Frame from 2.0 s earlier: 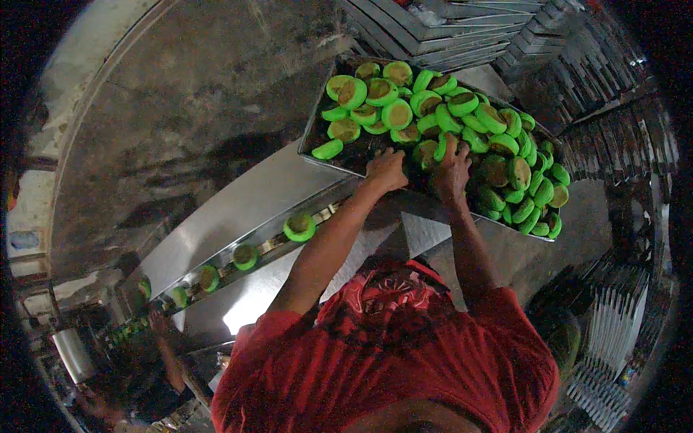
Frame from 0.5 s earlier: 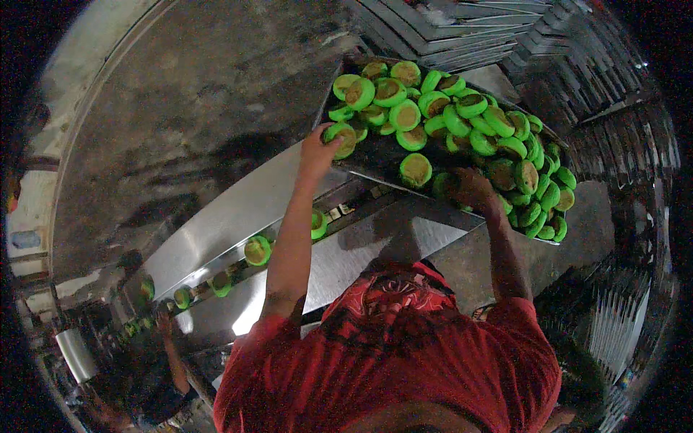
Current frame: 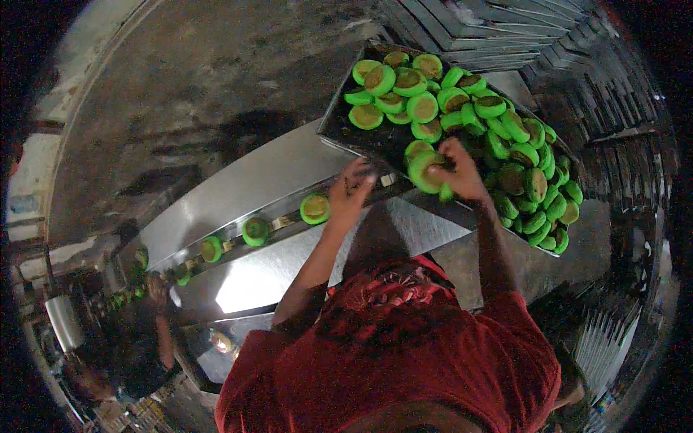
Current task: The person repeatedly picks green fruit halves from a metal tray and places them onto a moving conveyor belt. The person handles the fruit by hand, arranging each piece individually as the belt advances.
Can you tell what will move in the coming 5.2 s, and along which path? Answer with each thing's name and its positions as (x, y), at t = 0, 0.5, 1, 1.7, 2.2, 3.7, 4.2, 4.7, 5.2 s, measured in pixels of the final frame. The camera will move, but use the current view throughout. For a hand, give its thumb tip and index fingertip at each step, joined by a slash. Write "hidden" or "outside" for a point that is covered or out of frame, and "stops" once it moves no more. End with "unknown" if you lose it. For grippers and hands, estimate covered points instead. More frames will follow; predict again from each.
green fruit half: (427, 171) (377, 207) (323, 201) (323, 201) (323, 201) hidden hidden hidden hidden
green fruit half: hidden (323, 208) (261, 237) (261, 237) hidden hidden hidden hidden hidden
green fruit half: (418, 153) (418, 153) (418, 158) (313, 200) (313, 200) hidden hidden hidden hidden
green fruit half: hidden hidden hidden (468, 137) (361, 181) hidden hidden hidden hidden
green fruit half: hidden hidden hidden hidden (403, 146) (313, 202) (258, 229) stops
green fruit half: hidden hidden hidden hidden hidden (374, 174) (290, 210) (223, 243) (223, 243)
green fruit half: hidden hidden hidden hidden (384, 82) (384, 82) (389, 84) (321, 202) (264, 231)
green fruit half: hidden hidden hidden hidden (412, 84) (412, 84) (414, 87) (363, 183) (313, 209)
left hand: (370, 181)/(357, 166) (324, 207)/(321, 195) (410, 158)/(399, 138) (359, 189)/(352, 176) (311, 204)/(302, 194) (310, 197)/(303, 186) (396, 100)/(396, 73) (320, 202)/(312, 189) (395, 157)/(390, 124)
right hand: (429, 171)/(437, 156) (385, 197)/(381, 183) (485, 150)/(494, 140) (470, 144)/(483, 131) (373, 177)/(371, 160) (381, 191)/(380, 171) (410, 98)/(410, 75) (368, 200)/(363, 179) (421, 153)/(426, 125)

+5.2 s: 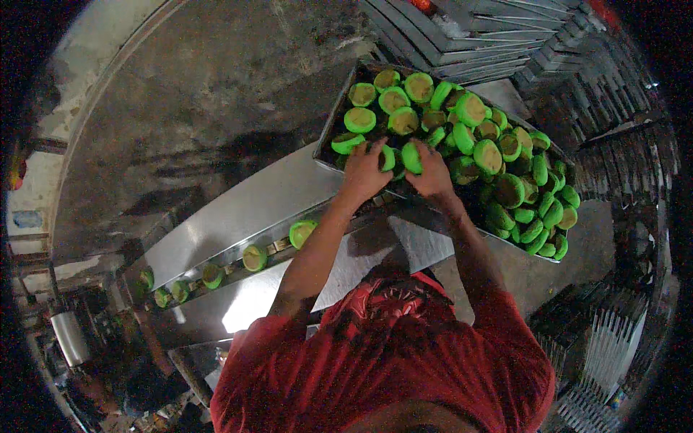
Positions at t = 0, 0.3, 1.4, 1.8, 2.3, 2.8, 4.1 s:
green fruit half: (382, 158) (333, 220) (219, 271) (219, 271) hidden hidden hidden
green fruit half: (414, 157) (380, 189) (264, 247) (264, 247) hidden hidden hidden
green fruit half: hidden (353, 163) (329, 223) (276, 245) (276, 245) (276, 245) hidden
green fruit half: hidden (389, 162) (364, 191) (354, 207) (291, 236) (291, 236) hidden
green fruit half: hidden (348, 148) (348, 148) (365, 155) (358, 214) (294, 237) hidden
green fruit half: hidden (402, 121) (402, 121) (402, 121) (402, 151) (363, 211) hidden
left hand: (385, 175)/(378, 140) (349, 230)/(339, 209) (335, 213)/(331, 202) (360, 161)/(345, 142) (357, 231)/(353, 214) (383, 156)/(380, 148) (412, 151)/(398, 139)
right hand: (411, 168)/(414, 139) (387, 194)/(397, 174) (367, 191)/(372, 174) (375, 202)/(374, 185) (406, 155)/(417, 138) (382, 206)/(384, 193) (447, 152)/(445, 128)

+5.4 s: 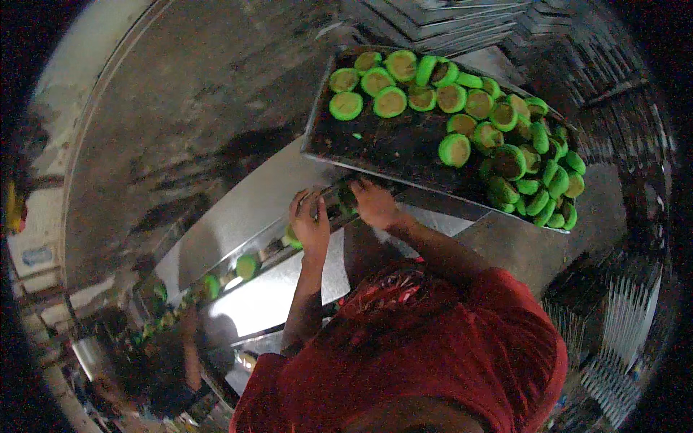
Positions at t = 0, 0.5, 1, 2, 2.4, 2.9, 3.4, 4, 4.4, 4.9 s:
green fruit half: (297, 234) (260, 256) hidden hidden hidden hidden hidden hidden hidden hidden
green fruit half: (351, 195) (302, 226) (302, 226) hidden hidden hidden hidden hidden hidden hidden
green fruit half: (455, 149) (448, 141) (311, 221) (311, 221) hidden hidden hidden hidden hidden hidden
green fruit half: hidden (547, 160) (459, 133) (314, 224) (275, 245) (275, 245) hidden hidden hidden hidden
green fruit half: hidden hidden hidden (402, 137) (321, 222) (321, 222) (321, 222) hidden hidden hidden
green fruit half: (345, 105) (345, 105) (345, 105) (345, 105) (345, 105) (326, 151) (275, 254) (275, 254) hidden hidden
green fruit half: hidden hidden hidden hidden hidden (387, 118) (340, 215) (273, 254) (273, 254) hidden
green fruit half: hidden hidden hidden hidden hidden (368, 152) (368, 152) (325, 212) (276, 245) (276, 245)
green fruit half: hidden hidden hidden hidden hidden hidden (396, 139) (352, 187) (333, 214) (333, 214)
green fruit half: hidden hidden hidden hidden hidden (346, 119) (346, 119) (346, 119) (349, 116) (340, 206)
left hand: (326, 200)/(320, 194) (450, 152)/(435, 133) (355, 209)/(344, 193) (311, 226)/(294, 216) (312, 159)/(304, 148) (337, 153)/(316, 142) (333, 164)/(324, 155) (336, 224)/(331, 209) (356, 128)/(347, 103) (359, 214)/(336, 191)
right hand: (358, 197)/(354, 183) (530, 153)/(539, 144) (451, 140)/(458, 131) (412, 155)/(404, 120) (349, 179)/(350, 166) (388, 121)/(399, 98) (362, 215)/(358, 200) (360, 191)/(359, 170) (382, 149)/(382, 131) (406, 102)/(409, 74)

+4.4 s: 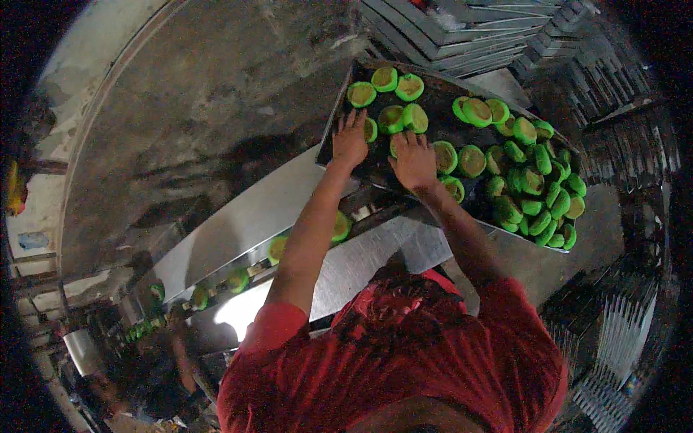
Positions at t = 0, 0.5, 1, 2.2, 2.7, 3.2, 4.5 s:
green fruit half: (364, 130) (345, 218) (289, 251) hidden hidden hidden hidden
green fruit half: (416, 118) (421, 108) (351, 213) hidden hidden hidden hidden
green fruit half: (442, 157) (442, 157) (436, 154) (324, 225) (268, 257) (268, 257) hidden
green fruit half: (450, 189) (450, 189) (450, 189) (449, 192) (328, 227) (328, 227) hidden
green fruit half: (419, 182) (419, 182) (419, 182) (419, 182) (392, 170) (331, 223) hidden
green fruit half: hidden hidden hidden (478, 117) (478, 117) (488, 114) (307, 244)
left hand: (368, 142)/(362, 117) (363, 228)/(343, 203) (360, 222)/(345, 200) (331, 221)/(319, 214) (365, 207)/(344, 182) (333, 222)/(321, 216) (310, 246)/(297, 234)
right hand: (392, 166)/(393, 148) (419, 122)/(425, 94) (426, 162)/(427, 139) (444, 195)/(460, 181) (387, 176)/(396, 159) (464, 108)/(483, 94) (588, 180)/(592, 187)

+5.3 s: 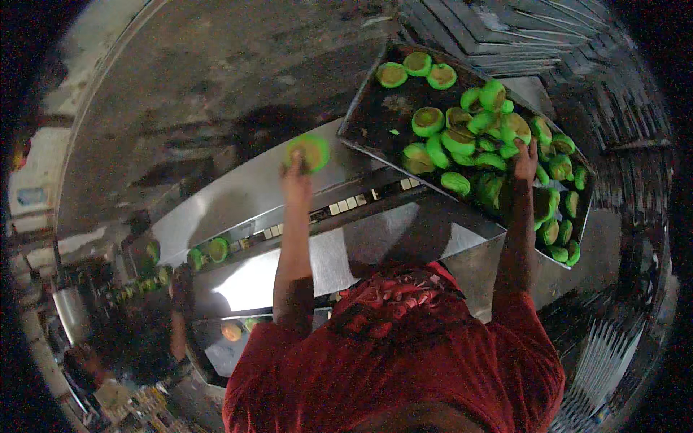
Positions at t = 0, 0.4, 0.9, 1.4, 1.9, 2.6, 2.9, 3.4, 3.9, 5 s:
green fruit half: (307, 154) (252, 238) (210, 249) hidden hidden hidden hidden hidden hidden hidden
green fruit half: (514, 130) (328, 200) (316, 214) (316, 214) hidden hidden hidden hidden hidden hidden
green fruit half: hidden hidden (397, 138) (381, 130) (258, 233) (248, 237) hidden hidden hidden hidden
green fruit half: hidden hidden (416, 131) (414, 105) (301, 204) (285, 227) hidden hidden hidden hidden
green fruit half: hidden hidden hidden hidden (424, 154) (424, 154) (424, 145) (391, 182) (321, 218) hidden
green fruit half: hidden hidden hidden hidden (462, 164) (462, 164) (451, 164) (411, 190) hidden hidden
green fruit half: hidden hidden hidden hidden hidden hidden hidden (490, 191) (490, 191) (316, 208)
green fruit half: hidden hidden hidden hidden hidden hidden hidden (503, 168) (503, 168) (477, 173)
left hand: (292, 159)/(292, 154) (252, 218)/(242, 213) (292, 184)/(282, 169) (388, 132)/(379, 110) (259, 230)/(248, 228) (398, 145)/(390, 132) (419, 153)/(410, 131) (393, 197)/(382, 176) (412, 174)/(403, 158) (324, 208)/(310, 198)
right hand: (521, 146)/(530, 139) (330, 208)/(331, 181) (416, 146)/(418, 115) (412, 124)/(412, 102) (316, 222)/(306, 221) (420, 192)/(415, 169) (451, 174)/(451, 150) (407, 178)/(404, 170) (453, 183)/(454, 164) (477, 175)/(490, 165)

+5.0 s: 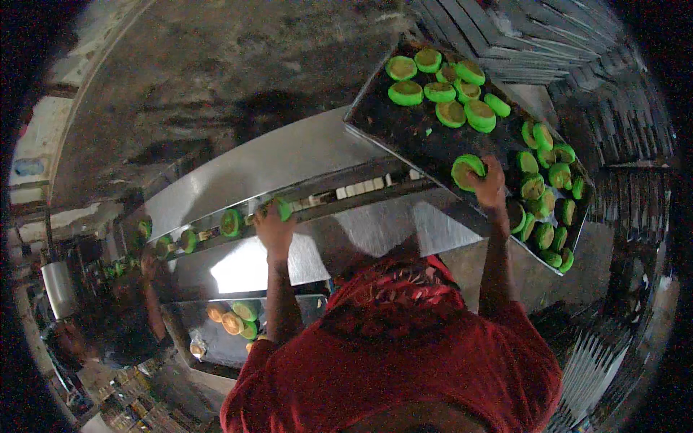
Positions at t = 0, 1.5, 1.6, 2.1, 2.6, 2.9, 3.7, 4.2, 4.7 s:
green fruit half: hidden (384, 181) (367, 184) (300, 207) (300, 207) hidden hidden hidden hidden
green fruit half: hidden (451, 213) (425, 203) (369, 190) (369, 190) (369, 190) hidden hidden hidden
green fruit half: hidden hidden hidden (401, 107) (391, 179) (309, 198) (203, 225) hidden hidden
green fruit half: hidden hidden hidden hidden hidden (438, 130) (284, 210) stops
green fruit half: hidden hidden hidden hidden hidden (426, 80) (424, 75) (369, 185) (303, 198)
green fruit half: hidden hidden hidden hidden hidden (416, 120) (416, 120) (416, 120) (263, 168)
left hand: (287, 211)/(271, 198) (375, 194)/(372, 173) (368, 190)/(363, 172) (408, 133)/(401, 103) (374, 161)/(385, 152) (301, 196)/(300, 186) (208, 224)/(198, 218) (352, 119)/(350, 102) (264, 178)/(251, 168)
right hand: (467, 174)/(482, 163) (455, 210)/(453, 191) (426, 205)/(424, 185) (444, 166)/(446, 153) (432, 164)/(439, 152) (447, 144)/(446, 126) (416, 88)/(414, 72) (378, 167)/(374, 157) (402, 114)/(405, 98)

